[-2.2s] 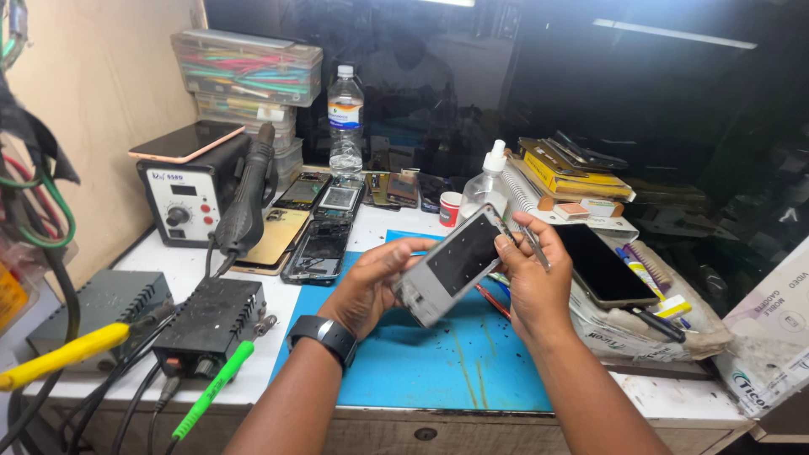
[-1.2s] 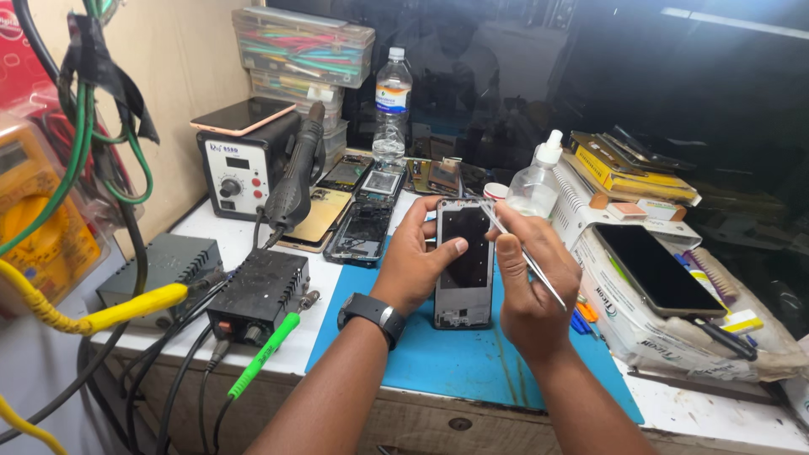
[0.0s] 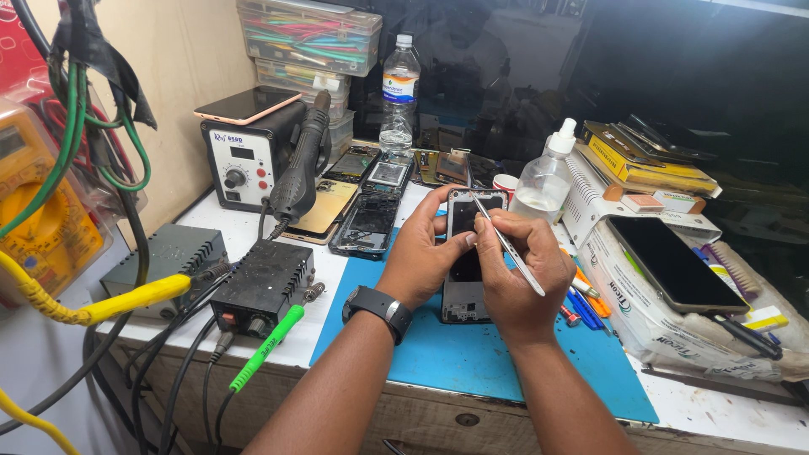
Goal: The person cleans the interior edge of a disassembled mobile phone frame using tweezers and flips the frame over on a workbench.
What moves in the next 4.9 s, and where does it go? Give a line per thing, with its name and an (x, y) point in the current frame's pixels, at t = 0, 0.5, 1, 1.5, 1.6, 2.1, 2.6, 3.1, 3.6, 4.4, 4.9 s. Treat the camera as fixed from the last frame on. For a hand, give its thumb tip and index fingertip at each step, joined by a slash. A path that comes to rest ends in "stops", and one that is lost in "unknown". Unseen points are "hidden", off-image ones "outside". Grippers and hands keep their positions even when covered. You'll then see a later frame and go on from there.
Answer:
metal tweezers: (509, 248) (510, 247) (505, 250) (481, 254) (482, 253) (496, 255) (480, 257) (492, 256) (493, 255) (490, 255) (479, 256)
left hand: (477, 237)/(465, 188) (476, 237)/(464, 188) (476, 236)/(466, 185) (466, 230)/(465, 188) (468, 231)/(465, 188) (472, 235)/(465, 190) (467, 233)/(465, 189) (470, 233)/(472, 204) (470, 235)/(469, 202) (467, 235)/(472, 205) (467, 233)/(477, 208)
right hand: (482, 225)/(494, 225) (483, 224)/(495, 225) (478, 225)/(490, 227) (461, 233)/(473, 229) (461, 233)/(472, 228) (471, 231)/(484, 230) (457, 235)/(471, 232) (470, 233)/(482, 229) (472, 231)/(483, 231) (468, 231)/(481, 232) (460, 233)/(471, 231)

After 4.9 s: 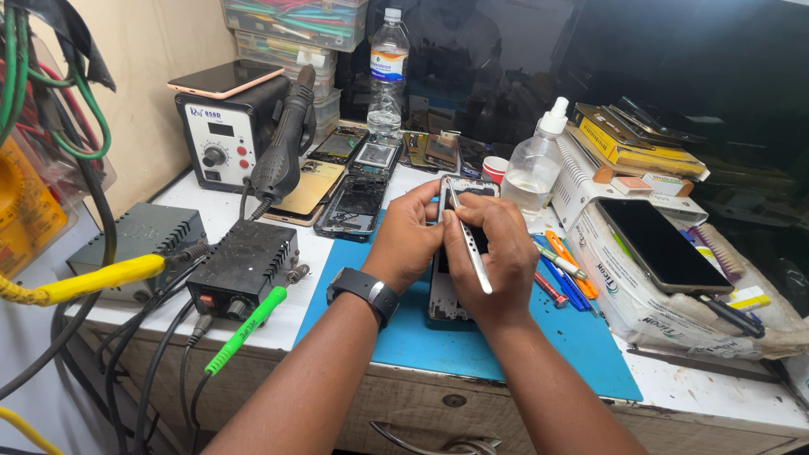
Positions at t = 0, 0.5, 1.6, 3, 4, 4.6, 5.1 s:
metal tweezers: (470, 240) (486, 235) (504, 227) (511, 225) stops
right hand: (450, 216)/(462, 214) (462, 215)/(469, 212) (479, 216)/(484, 208) (484, 212)/(487, 203) stops

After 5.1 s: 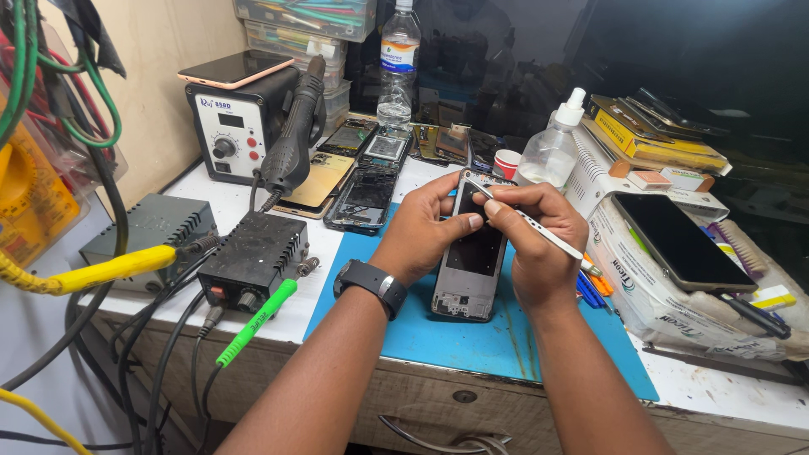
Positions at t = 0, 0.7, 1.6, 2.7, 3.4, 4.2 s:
silver and black phone frame: (474, 248) (464, 253) (470, 251) (498, 175) (448, 208) (461, 244)
metal tweezers: (526, 220) (541, 262) (546, 198) (617, 210) (602, 266) (557, 313)
left hand: (479, 221)/(486, 173) (476, 217)/(483, 182) (470, 211)/(469, 225) (491, 237)/(483, 181) (434, 194)/(450, 191) (455, 222)/(467, 203)
right hand: (496, 207)/(497, 196) (511, 254)/(506, 232) (498, 199)/(509, 173) (556, 168)/(588, 169) (597, 236)/(563, 219) (514, 308)/(515, 305)

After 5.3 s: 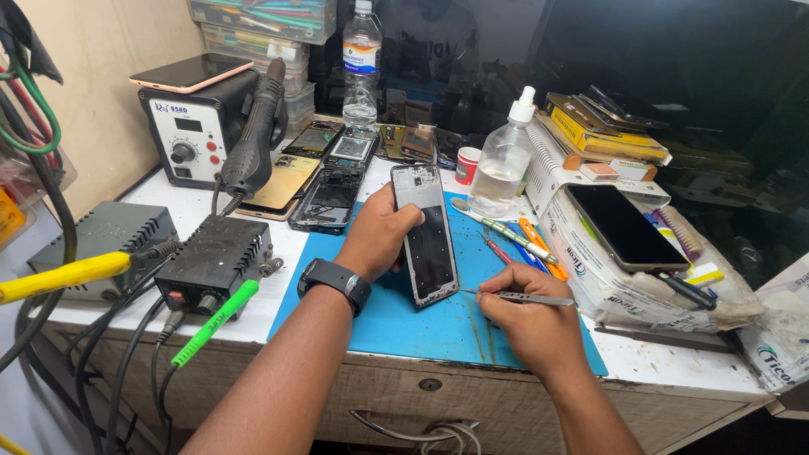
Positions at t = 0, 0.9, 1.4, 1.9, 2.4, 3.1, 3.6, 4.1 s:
silver and black phone frame: (425, 235) (427, 234) (432, 236) (430, 235) (440, 234) (448, 229) stops
left hand: (418, 213)/(426, 202) (419, 212)/(429, 202) (427, 216)/(437, 201) (424, 218)/(435, 201) (451, 244)/(449, 214) (452, 258)/(463, 215) (454, 257)/(462, 222) (456, 257)/(466, 221)

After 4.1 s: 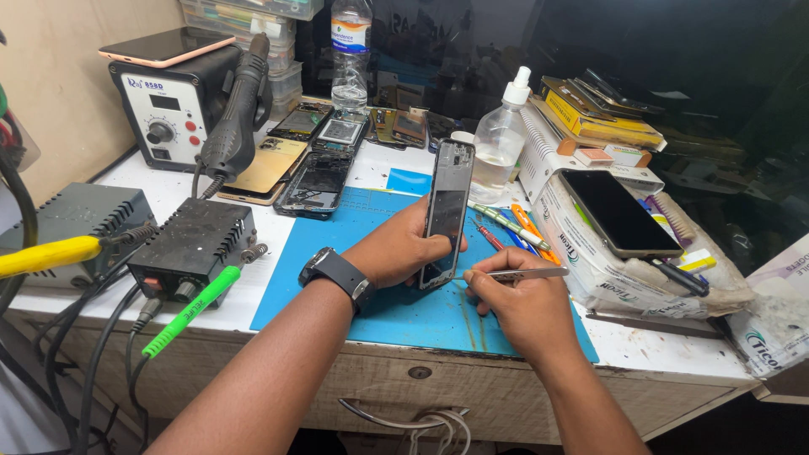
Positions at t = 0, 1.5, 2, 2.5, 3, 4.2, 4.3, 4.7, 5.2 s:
left hand: (451, 244)/(461, 207) (449, 232)/(459, 226) (443, 231)/(457, 231) (446, 231)/(457, 231) (446, 232)/(457, 229) (446, 230)/(455, 231) (445, 231)/(456, 231) (446, 231)/(456, 235) (444, 231)/(455, 226)

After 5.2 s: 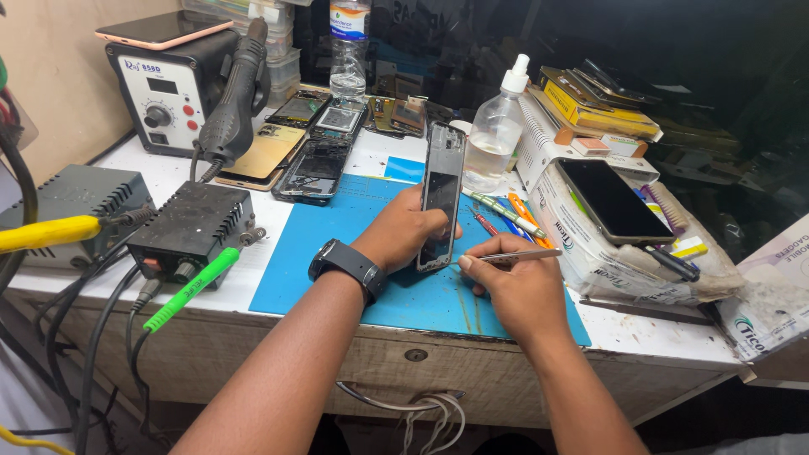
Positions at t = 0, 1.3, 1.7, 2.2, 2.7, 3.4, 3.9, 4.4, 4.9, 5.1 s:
silver and black phone frame: (441, 197) (442, 198) (438, 198) (441, 197) (441, 197) (432, 201) (426, 201) stops
metal tweezers: (508, 257) (509, 259) (512, 258) (512, 260) (527, 257) (513, 264) stops
left hand: (442, 220)/(453, 216) (444, 220)/(455, 216) (443, 221)/(454, 224) (444, 221)/(454, 222) (443, 220)/(453, 220) (431, 204)/(426, 182) (427, 205)/(410, 180) (425, 208)/(413, 196) (427, 208)/(412, 198) (426, 207)/(418, 202)
right hand: (462, 262)/(468, 263) (463, 263)/(466, 263) (469, 257)/(473, 258) (466, 259)/(470, 259) (481, 248)/(485, 247) (473, 263)/(479, 267) (471, 263)/(476, 266) stops

